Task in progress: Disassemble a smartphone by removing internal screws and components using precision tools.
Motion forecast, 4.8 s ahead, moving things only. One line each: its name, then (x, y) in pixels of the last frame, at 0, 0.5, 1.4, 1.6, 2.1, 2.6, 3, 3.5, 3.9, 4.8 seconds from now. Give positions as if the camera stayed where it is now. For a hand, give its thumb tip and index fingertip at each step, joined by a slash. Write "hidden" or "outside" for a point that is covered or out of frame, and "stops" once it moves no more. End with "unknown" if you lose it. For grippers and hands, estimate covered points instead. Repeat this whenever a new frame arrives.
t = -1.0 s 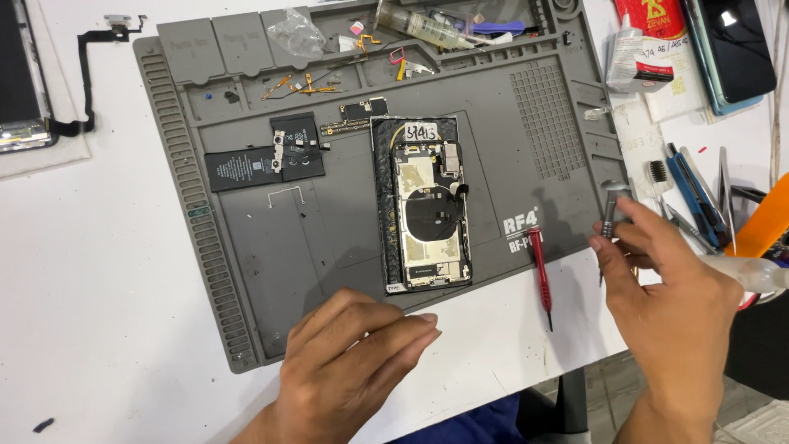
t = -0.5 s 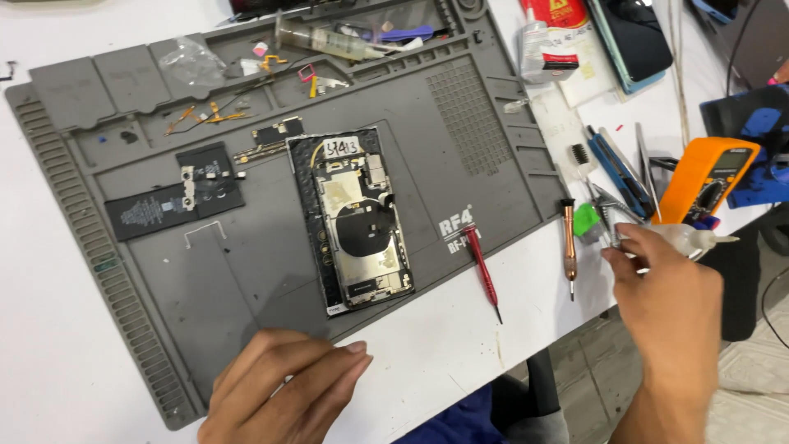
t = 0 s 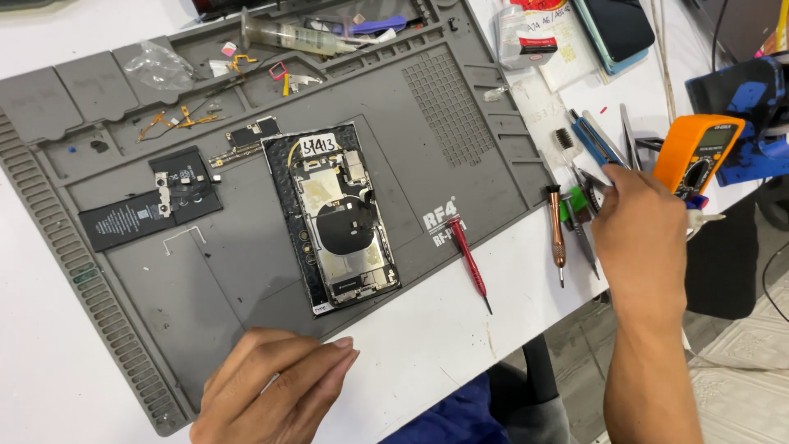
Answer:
silver precision screwdriver: hidden (612, 148) (487, 292) (456, 263) (488, 349) (485, 349) (482, 350) (479, 346) (470, 346) (363, 307)
left hand: (358, 350)/(348, 345) (353, 350)/(342, 354) (352, 353)/(345, 351) (339, 343)/(327, 337) (364, 366)/(354, 353) (364, 368)/(354, 357) (366, 364)/(354, 356) (365, 364)/(354, 355) (375, 362)/(351, 346) (365, 354)/(354, 298)
right hand: (620, 200)/(609, 170) (631, 158)/(618, 141) (467, 301)/(474, 266) (443, 271)/(451, 233) (511, 362)/(569, 345) (510, 361)/(566, 342) (529, 344)/(494, 341) (484, 359)/(564, 329) (478, 353)/(551, 329) (366, 309)/(374, 293)

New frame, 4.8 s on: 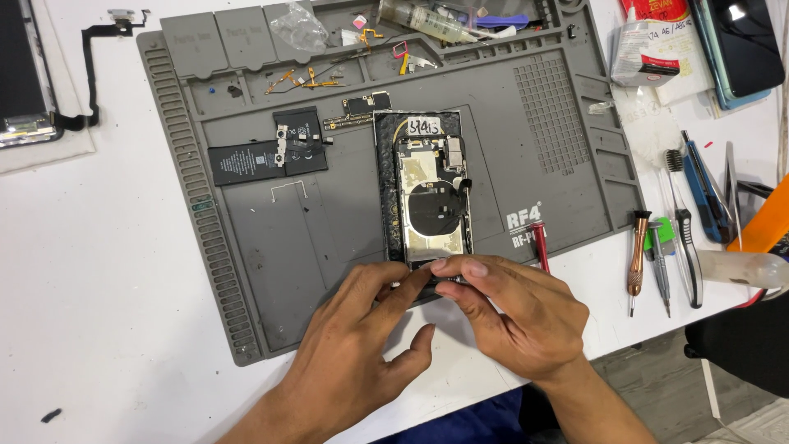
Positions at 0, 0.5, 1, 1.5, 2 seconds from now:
left hand: (429, 328)/(430, 271) (430, 324)/(428, 288) (426, 318)/(421, 304) stops
right hand: (445, 283)/(470, 266) (450, 294)/(451, 282) (450, 290)/(444, 288) (468, 284)/(440, 292) (438, 291)/(441, 289)

